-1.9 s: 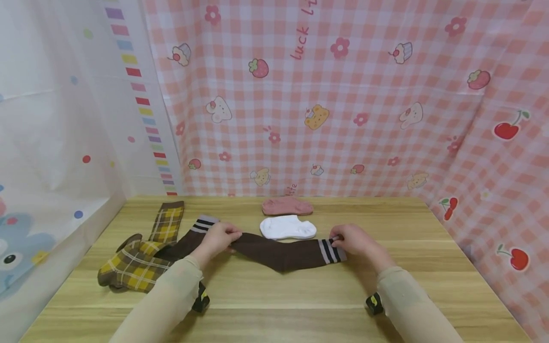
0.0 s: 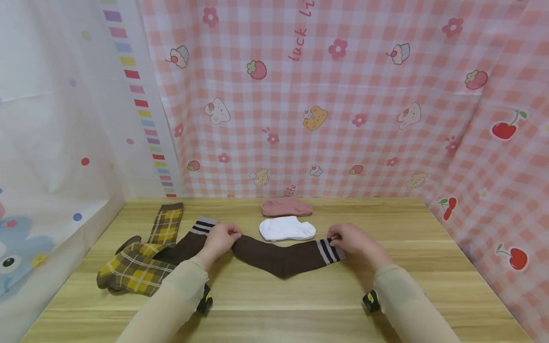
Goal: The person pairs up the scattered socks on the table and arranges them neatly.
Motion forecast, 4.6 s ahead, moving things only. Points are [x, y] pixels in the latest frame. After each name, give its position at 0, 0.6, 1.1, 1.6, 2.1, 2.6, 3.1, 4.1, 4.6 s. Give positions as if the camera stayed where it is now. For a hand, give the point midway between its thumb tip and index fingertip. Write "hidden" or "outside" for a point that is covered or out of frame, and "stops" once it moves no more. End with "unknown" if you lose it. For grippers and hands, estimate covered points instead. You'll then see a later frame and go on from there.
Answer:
brown sock with striped cuff: [182, 248] [182, 248] [182, 248] [182, 248] [182, 248] [182, 248] [182, 248] [190, 253] [182, 236]
left hand: [241, 232] [239, 227] [234, 222] [225, 216] [211, 210] [203, 209] [197, 225] [190, 228] [185, 205]
right hand: [326, 239] [325, 236] [316, 224] [302, 218] [290, 215] [271, 213] [267, 219] [266, 229] [267, 228]

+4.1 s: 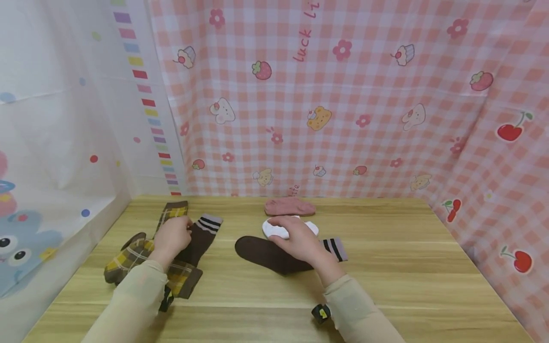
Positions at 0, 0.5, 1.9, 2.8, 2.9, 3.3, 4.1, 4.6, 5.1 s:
brown sock with striped cuff: [195, 249] [188, 232] [245, 265] [252, 277] [252, 276] [246, 273] stops
left hand: [194, 226] [189, 203] [254, 233] [258, 252] [255, 248] [238, 230] [230, 228] [232, 232] [233, 236]
right hand: [269, 228] [270, 227] [281, 222] [282, 224] [282, 224] [282, 228] [276, 238] [273, 244] [273, 247]

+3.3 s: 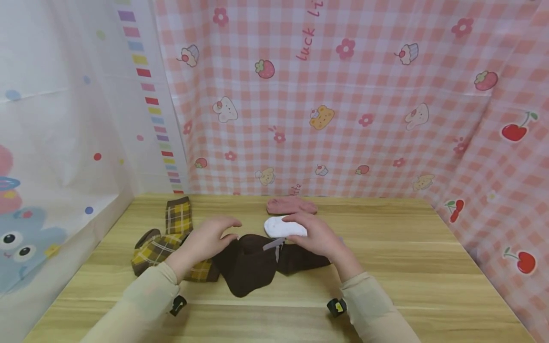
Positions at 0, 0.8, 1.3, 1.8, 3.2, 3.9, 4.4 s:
brown sock with striped cuff: [248, 272] [248, 272] [247, 272] [246, 272] [262, 243] [275, 242] [284, 252]
left hand: [241, 229] [232, 226] [234, 231] [235, 235] [220, 222] [235, 216] [247, 223]
right hand: [284, 227] [277, 237] [275, 243] [275, 245] [294, 227] [312, 222] [321, 228]

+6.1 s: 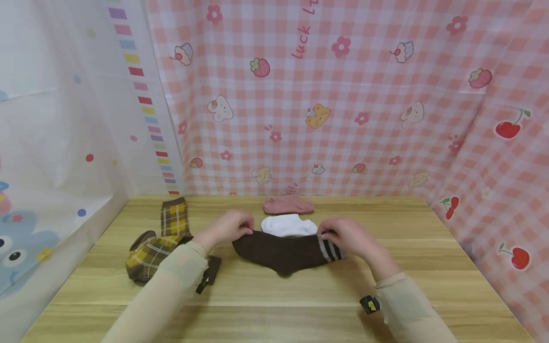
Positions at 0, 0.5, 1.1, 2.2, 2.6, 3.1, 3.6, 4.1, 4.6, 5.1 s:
left hand: [252, 229] [251, 229] [251, 229] [254, 231] [263, 243] [273, 265] [276, 274] [276, 277] [276, 277] [273, 264]
right hand: [317, 233] [316, 233] [317, 233] [318, 232] [316, 237] [315, 252] [311, 258] [314, 255] [315, 253] [308, 244]

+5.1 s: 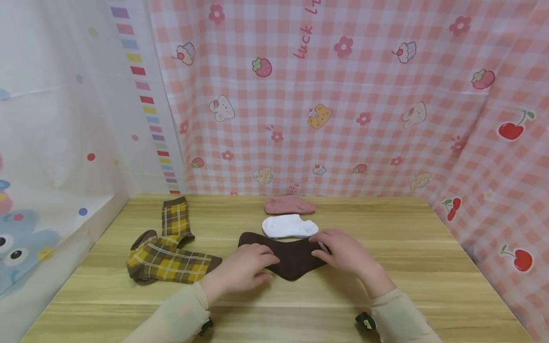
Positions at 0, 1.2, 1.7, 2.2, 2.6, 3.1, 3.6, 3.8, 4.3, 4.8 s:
left hand: [274, 264] [238, 241] [223, 238] [211, 235] [201, 234] [185, 230] [170, 226] [164, 223] [157, 221] [154, 224]
right hand: [309, 244] [295, 240] [281, 242] [272, 245] [264, 248] [253, 250] [239, 249] [234, 250] [224, 249] [216, 248]

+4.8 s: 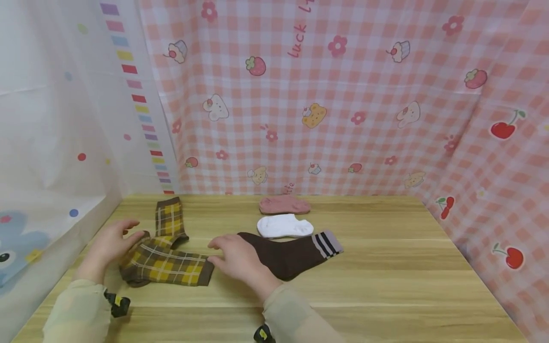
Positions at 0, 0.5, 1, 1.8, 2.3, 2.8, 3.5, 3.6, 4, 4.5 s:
yellow plaid sock: [154, 264] [154, 264] [154, 264] [155, 263] [155, 266] [154, 262] [164, 242] [166, 240] [183, 238] [193, 237]
left hand: [147, 224] [145, 224] [147, 226] [145, 233] [137, 231] [124, 226] [128, 213] [127, 211] [142, 207] [157, 206]
right hand: [211, 248] [207, 254] [203, 258] [208, 263] [209, 258] [212, 246] [228, 225] [231, 222] [243, 213] [257, 209]

